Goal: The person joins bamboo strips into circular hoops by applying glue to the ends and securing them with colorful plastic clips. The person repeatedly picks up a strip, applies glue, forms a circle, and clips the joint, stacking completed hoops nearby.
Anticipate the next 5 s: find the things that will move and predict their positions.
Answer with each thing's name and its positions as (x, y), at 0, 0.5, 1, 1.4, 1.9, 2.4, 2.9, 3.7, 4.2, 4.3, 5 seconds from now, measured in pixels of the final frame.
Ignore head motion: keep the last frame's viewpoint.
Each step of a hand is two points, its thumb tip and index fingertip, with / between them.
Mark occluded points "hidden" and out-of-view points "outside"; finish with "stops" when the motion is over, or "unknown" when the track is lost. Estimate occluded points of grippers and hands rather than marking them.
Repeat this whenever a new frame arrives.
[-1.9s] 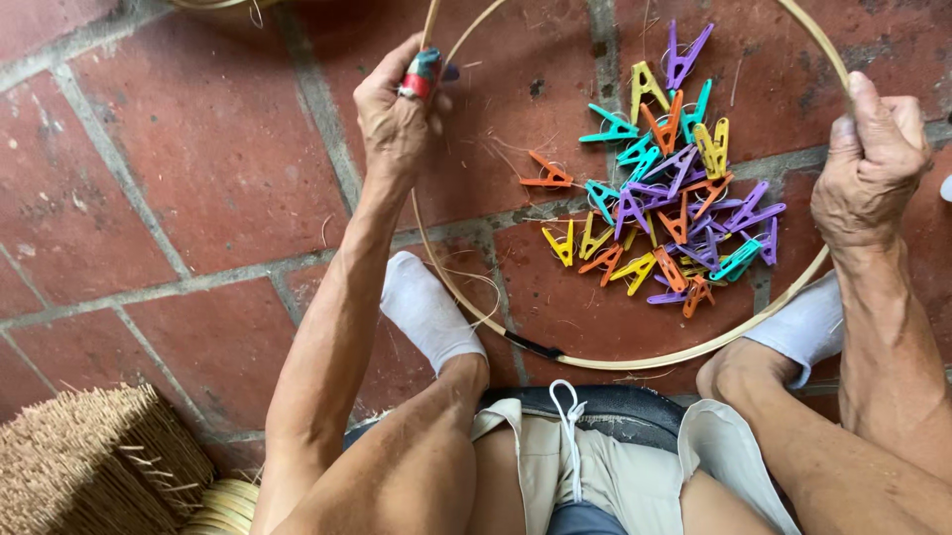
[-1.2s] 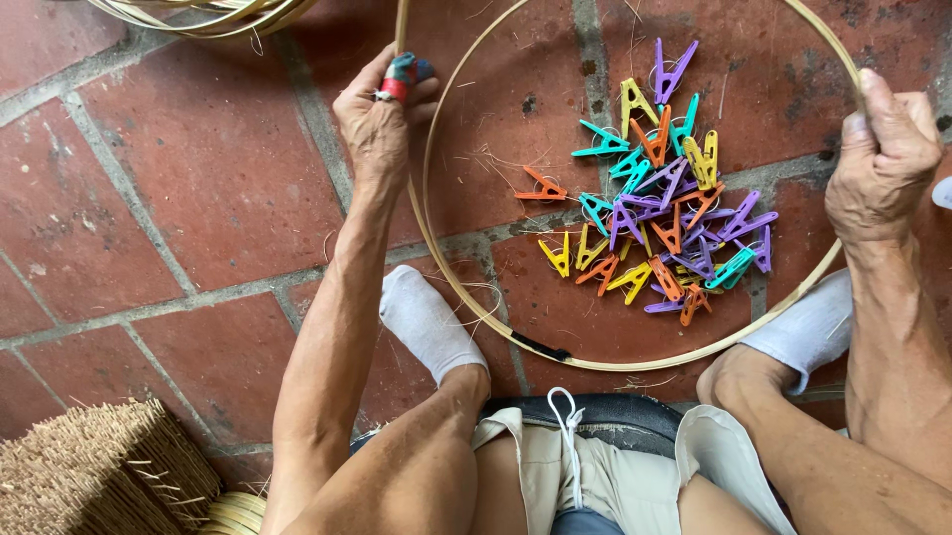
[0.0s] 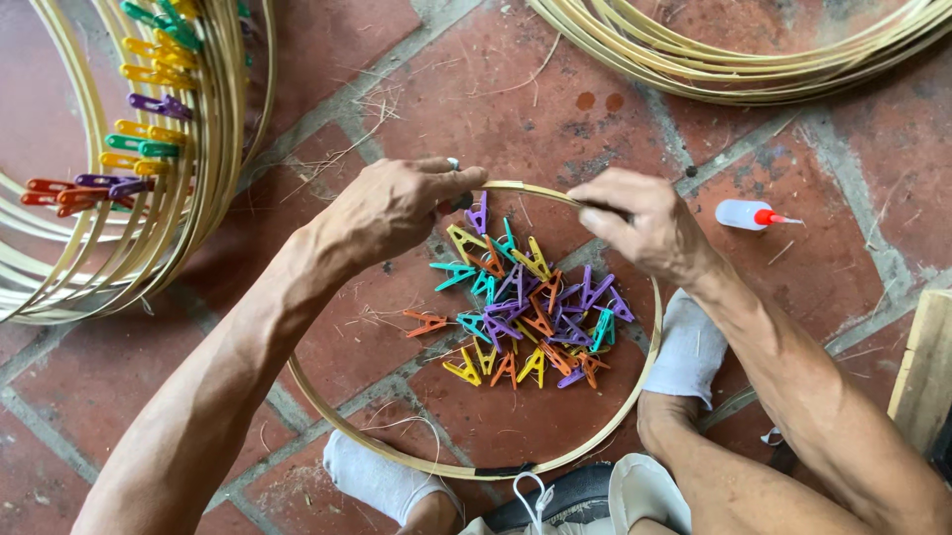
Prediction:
bamboo strip: (461, 473) (463, 474) (473, 481) outside outside outside hidden (108, 99) (255, 73) (297, 48) (372, 49)
glue bottle with red cap: (747, 215) (747, 215) (747, 215) (747, 215) (747, 215) (747, 215) (742, 205) (735, 187) (780, 340) (770, 451) outside
left hand: (461, 196)/(489, 175) (470, 203)/(496, 180) (420, 126)/(433, 99) (442, 384)/(470, 331) outside outside outside (426, 492)/(387, 376) (487, 516)/(447, 398) (499, 520)/(467, 404) outside/(498, 422)
right hand: (583, 217)/(570, 195) (538, 194)/(535, 190) (572, 151)/(566, 149) (628, 349)/(613, 325) outside outside (524, 530)/(541, 511) (702, 176)/(758, 137) (725, 348)/(785, 271) (739, 439)/(807, 363) (776, 462)/(786, 442)

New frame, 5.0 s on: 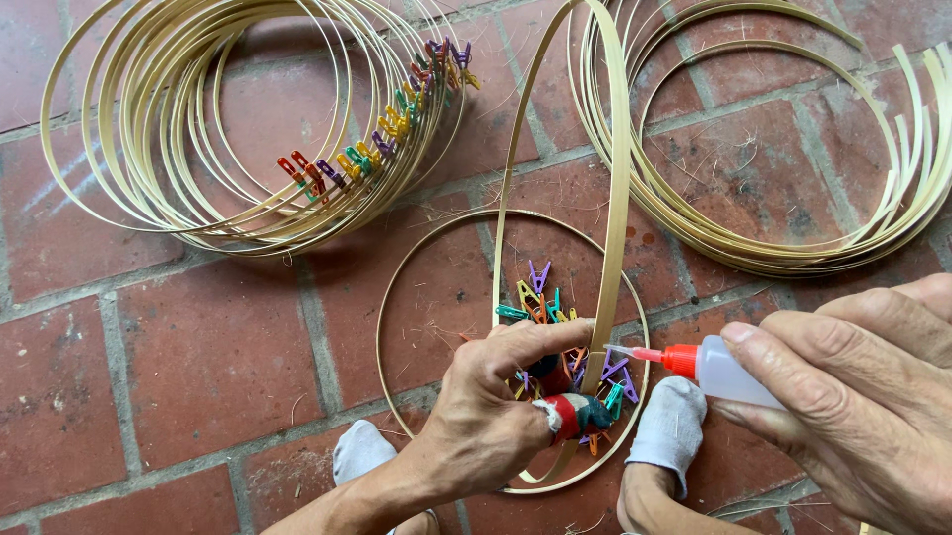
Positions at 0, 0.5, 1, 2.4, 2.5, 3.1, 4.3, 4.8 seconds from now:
bamboo strip: (620, 149) (597, 156) (499, 231) (605, 207) (599, 227) (585, 187) outside (42, 114)
glue bottle with red cap: (736, 372) (755, 340) (719, 352) (717, 344) stops
purple plastic clip: hidden hidden hidden (588, 428) (585, 435) (586, 420) (109, 107) hidden
yellow plastic clip: hidden hidden hidden hidden hidden hidden outside (279, 180)
left hand: (584, 413)/(598, 330) (562, 402)/(575, 327) (468, 450)/(484, 385) (546, 464)/(554, 394) (534, 469)/(546, 399) (539, 464)/(538, 433) (41, 173)/(19, 151) (274, 190)/(278, 187)
right hand: (741, 392)/(745, 322) (730, 382)/(742, 296) (700, 354)/(725, 344) (623, 454)/(574, 410) (646, 459)/(605, 398) (575, 309)/(576, 307) (764, 253)/(768, 241) (653, 270)/(648, 259)

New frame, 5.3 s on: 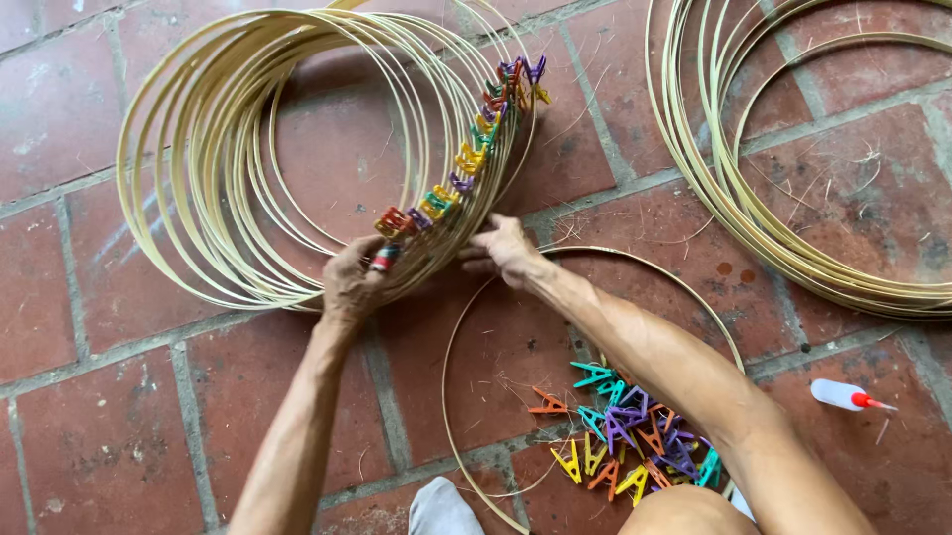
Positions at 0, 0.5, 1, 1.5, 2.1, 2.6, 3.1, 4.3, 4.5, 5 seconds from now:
bamboo strip: hidden hidden hidden (851, 316) (828, 306) (836, 387) outside outside outside outside
bamboo template hoop with black tape: (513, 523) (513, 523) (513, 523) (513, 523) (513, 523) (513, 523) (513, 523) outside outside outside
stack of clipped bamboo hoops: (327, 156) (353, 152) (339, 157) stops
left hand: (388, 249)/(383, 228) (434, 216)/(435, 192) (515, 314)/(515, 295) (594, 402)/(616, 380) (671, 377)/(689, 376) (743, 317)/(749, 327) (453, 346)/(446, 309) (438, 332)/(432, 315) (435, 352)/(435, 335) (521, 301)/(533, 290)
right hand: (466, 233)/(472, 207) (575, 220)/(566, 203) (815, 254)/(813, 258) (877, 337)/(888, 329) (876, 313)/(878, 307) outside (939, 418)/outside (754, 356)/(744, 338) (748, 355)/(739, 338) (721, 353)/(716, 332)

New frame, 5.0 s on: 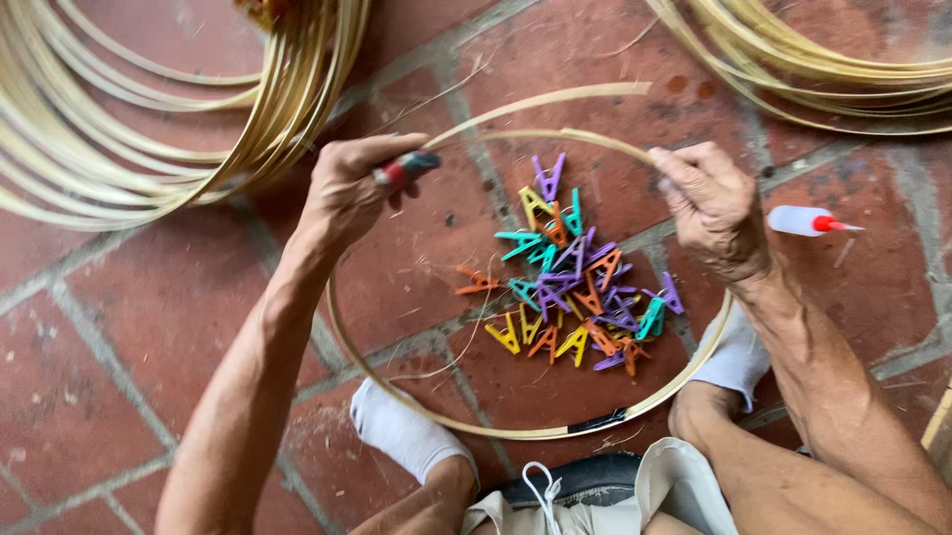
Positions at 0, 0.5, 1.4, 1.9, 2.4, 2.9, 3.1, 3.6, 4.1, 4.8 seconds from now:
bamboo strip: (528, 434) (530, 438) (555, 483) outside hidden outside outside outside outside outside
bamboo template hoop with black tape: (598, 422) (628, 428) (588, 402) stops
glue bottle with red cap: (800, 221) (800, 221) (800, 221) (800, 221) (800, 221) (800, 221) (801, 204) (842, 234) (932, 525) outside
left hand: (414, 158)/(427, 141) (581, 167)/(621, 165) (567, 236)/(600, 209) outside outside (540, 481)/(543, 447) (515, 467)/(526, 428) (544, 463)/(531, 353) (564, 469)/(563, 347) (560, 474)/(585, 376)
right hand: (661, 181)/(654, 155) (655, 186)/(654, 188) (711, 269)/(703, 270) (725, 482)/(679, 459) outside outside (772, 204)/(859, 165) (783, 262)/(851, 201) (847, 502)/(931, 466) outside

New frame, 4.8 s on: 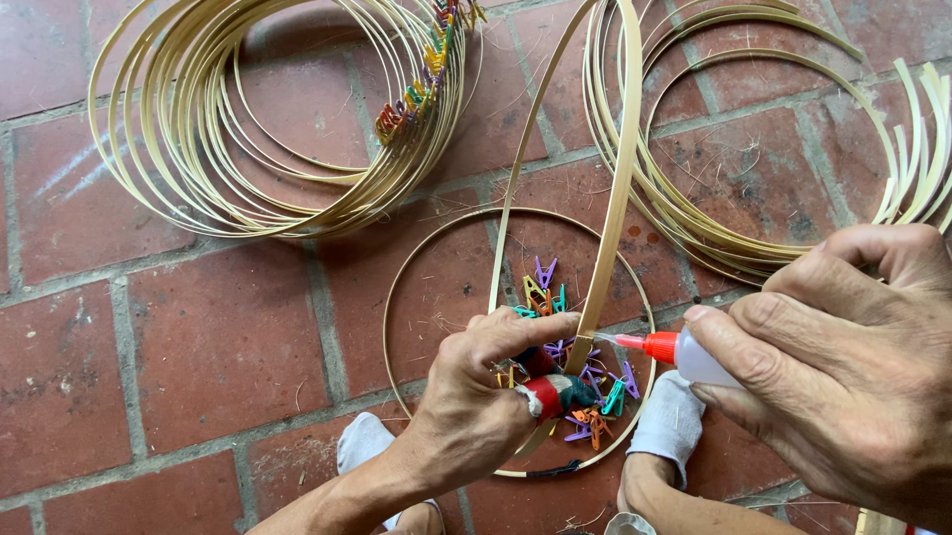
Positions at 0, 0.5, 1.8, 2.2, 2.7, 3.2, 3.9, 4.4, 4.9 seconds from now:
bamboo strip: (628, 149) (567, 196) (604, 182) (629, 195) (548, 208) (662, 149) (653, 95) outside (203, 242)
glue bottle with red cap: (707, 357) (740, 300) (724, 341) stops
purple plastic clip: (628, 380) (628, 380) (607, 377) (586, 390) (556, 390) (589, 393) (528, 364) (296, 121) (344, 164)
purple plastic clip: (544, 273) (544, 273) (544, 273) (544, 273) (546, 282) (732, 233) (488, 336) hidden hidden
left hand: (555, 390)/(576, 325) (533, 387)/(543, 331) (546, 410)/(552, 358) (542, 427)/(553, 383) (504, 431)/(510, 399) (518, 415)/(543, 389) (507, 398)/(525, 366) (290, 127)/(294, 139) (330, 188)/(337, 174)
right hand: (700, 384)/(695, 313) (731, 318)/(747, 282) (642, 411)/(616, 366) (617, 425)/(582, 382) (546, 267)/(549, 263) (730, 243)/(717, 209) (560, 429)/(503, 281) (766, 287)/(771, 281) (673, 263)/(676, 271)

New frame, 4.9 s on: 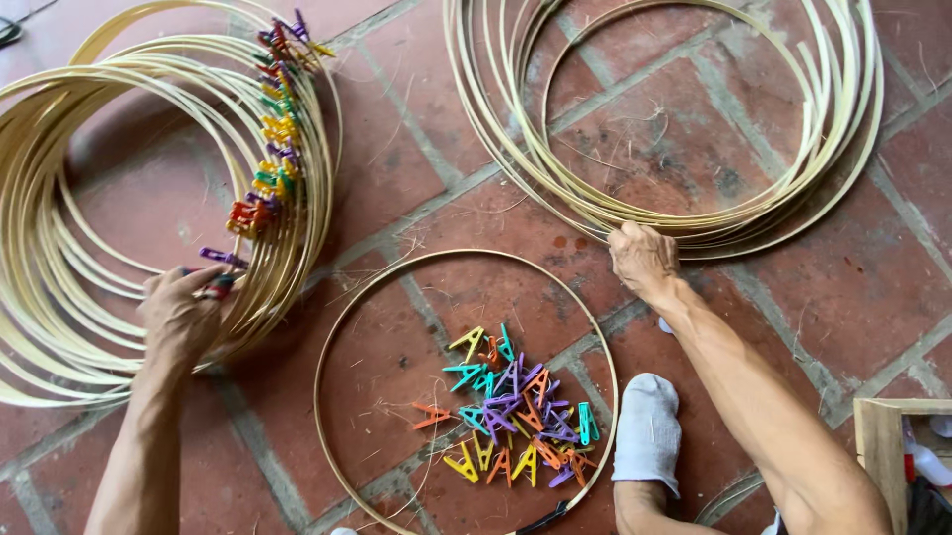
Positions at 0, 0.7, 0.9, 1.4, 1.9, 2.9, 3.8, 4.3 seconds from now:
bamboo strip: (640, 238) (600, 402) (603, 474) outside (534, 524) outside outside outside
bamboo template hoop with black tape: (541, 522) (541, 522) (541, 522) (541, 522) (541, 522) (604, 509) (613, 511) (601, 509)
left hand: (224, 281)/(227, 263) (475, 299)/(492, 294) (460, 357)/(476, 329) (291, 367)/(279, 350) (292, 385)/(283, 368) (415, 294)/(429, 284) (517, 300)/(541, 299) (512, 237)/(516, 224)
right hand: (612, 238)/(617, 246) (832, 274)/(923, 276) (875, 252)/(902, 237) (625, 345)/(621, 327) (639, 312)/(633, 290) (587, 329)/(577, 307) (553, 307)/(551, 308) (600, 277)/(593, 283)

